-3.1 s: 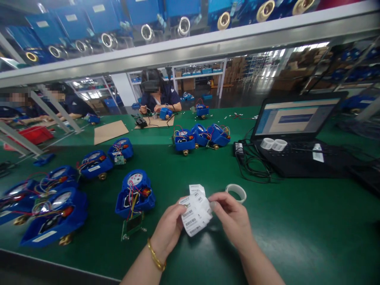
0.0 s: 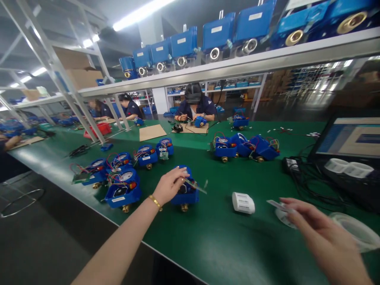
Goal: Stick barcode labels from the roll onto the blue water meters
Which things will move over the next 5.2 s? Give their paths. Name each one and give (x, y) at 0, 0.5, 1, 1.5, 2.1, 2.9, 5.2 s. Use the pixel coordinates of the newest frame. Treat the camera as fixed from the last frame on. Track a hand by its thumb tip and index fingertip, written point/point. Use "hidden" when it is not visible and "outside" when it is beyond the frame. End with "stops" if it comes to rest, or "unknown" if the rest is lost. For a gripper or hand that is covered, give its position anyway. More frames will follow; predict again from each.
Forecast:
blue water meter with circuit board: (185, 191) (192, 190) (190, 187) (191, 186) (191, 186) (189, 186) (152, 176)
small barcode label: hidden (199, 198) (192, 195) (192, 194) (191, 193) hidden hidden
left hand: (184, 179)/(187, 181) (185, 168)/(187, 174) (187, 167)/(189, 173) (187, 166)/(189, 172) (187, 167)/(188, 173) (178, 177)/(186, 185) (142, 188)/(148, 194)

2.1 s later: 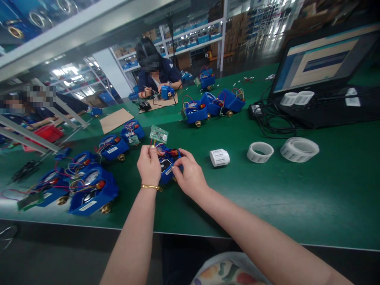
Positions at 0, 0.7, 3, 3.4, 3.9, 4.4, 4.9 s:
blue water meter with circuit board: (167, 164) (162, 166) (120, 170) stops
blue water meter with circuit board: (195, 112) (195, 112) (195, 112) (195, 112) (194, 112) (193, 130) (193, 189)
small barcode label: (169, 170) hidden hidden (121, 175) (121, 175) (121, 175) hidden
left hand: (153, 147)/(157, 152) (142, 162)/(157, 166) (112, 187)/(123, 190) (157, 158)/(157, 160) (184, 115)/(186, 120) (182, 133)/(186, 137) (183, 208)/(188, 199)
right hand: (174, 168)/(175, 168) (189, 151)/(183, 153) (248, 129)/(250, 126) (207, 174)/(203, 176) unknown

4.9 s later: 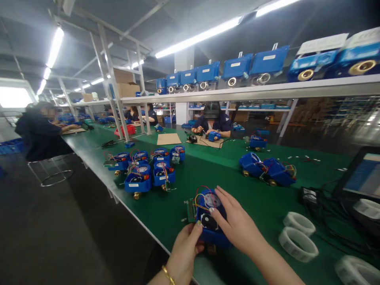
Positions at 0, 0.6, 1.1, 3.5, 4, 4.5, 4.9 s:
barcode label roll: (298, 245) (298, 245) (298, 245) (298, 245) (298, 245) (272, 242) (245, 261)
blue water meter with circuit board: (211, 218) (207, 216) (217, 220) (223, 198) (219, 201) (215, 205) (215, 205)
left hand: (200, 223)/(201, 226) (190, 219)/(191, 203) (213, 234)/(215, 215) unknown
right hand: (215, 209)/(214, 195) (200, 208)/(197, 198) (218, 192)/(218, 198) outside/(373, 243) (326, 235)/(314, 228) (292, 259)/(288, 262) (253, 278)/(255, 278)

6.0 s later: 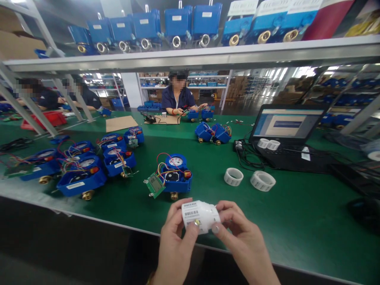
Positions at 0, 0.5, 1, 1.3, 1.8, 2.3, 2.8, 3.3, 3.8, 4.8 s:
left hand: (197, 220)/(199, 209) (195, 219)/(199, 212) (193, 217)/(197, 210) (193, 219)/(198, 211) (194, 220)/(199, 214) (192, 217)/(196, 210) (193, 220)/(198, 213) (199, 223)/(203, 216) (199, 226)/(205, 218) (196, 224)/(201, 209)
right hand: (211, 223)/(216, 228) (213, 223)/(212, 230) (217, 218)/(215, 227) (217, 219)/(215, 229) (218, 219)/(216, 229) (222, 216)/(219, 226) (220, 217)/(217, 225) (220, 217)/(215, 225) (220, 217)/(215, 214) (217, 216)/(216, 221)

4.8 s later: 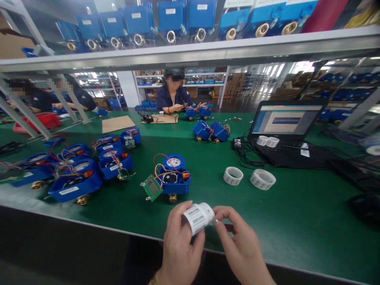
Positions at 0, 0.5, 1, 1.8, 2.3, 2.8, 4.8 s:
barcode label roll: (199, 217) (203, 213) (241, 200) (244, 199) stops
blue water meter with circuit board: (175, 176) (175, 176) (173, 177) (177, 189) (180, 189) (181, 187) (152, 134)
small barcode label: hidden (220, 184) (243, 174) (185, 197) (185, 194) (186, 192) (152, 134)
left hand: (195, 228)/(200, 212) (199, 223)/(201, 208) (166, 201)/(160, 201) (166, 186)/(175, 191) (169, 186)/(180, 189) (169, 186)/(179, 189) unknown
right hand: (217, 220)/(216, 225) (216, 220)/(224, 195) (245, 205)/(245, 183) (195, 192)/(194, 196) (195, 188)/(193, 192) (196, 186)/(194, 191) (164, 127)/(170, 120)

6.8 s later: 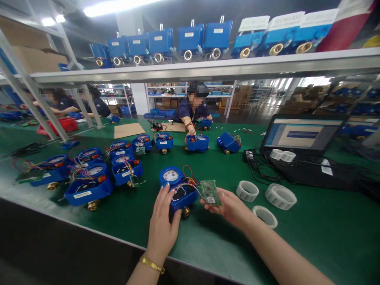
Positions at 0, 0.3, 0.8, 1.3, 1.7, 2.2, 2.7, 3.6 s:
barcode label roll: (264, 218) (264, 218) (264, 218) (264, 215) (248, 224) (223, 247) (220, 247) (220, 242)
left hand: (176, 209)/(173, 192) (177, 207)/(173, 190) (177, 202)/(168, 183) (177, 201)/(165, 181) (178, 209)/(163, 190) (226, 261)/(222, 240) (214, 255)/(215, 237) (208, 248)/(211, 234)
right hand: (214, 197)/(204, 194) (216, 185)/(204, 196) (209, 210)/(201, 199) (270, 222)/(265, 216) (259, 236)/(260, 237) (236, 266)/(235, 263) (244, 256)/(241, 261) (242, 252)/(241, 259)

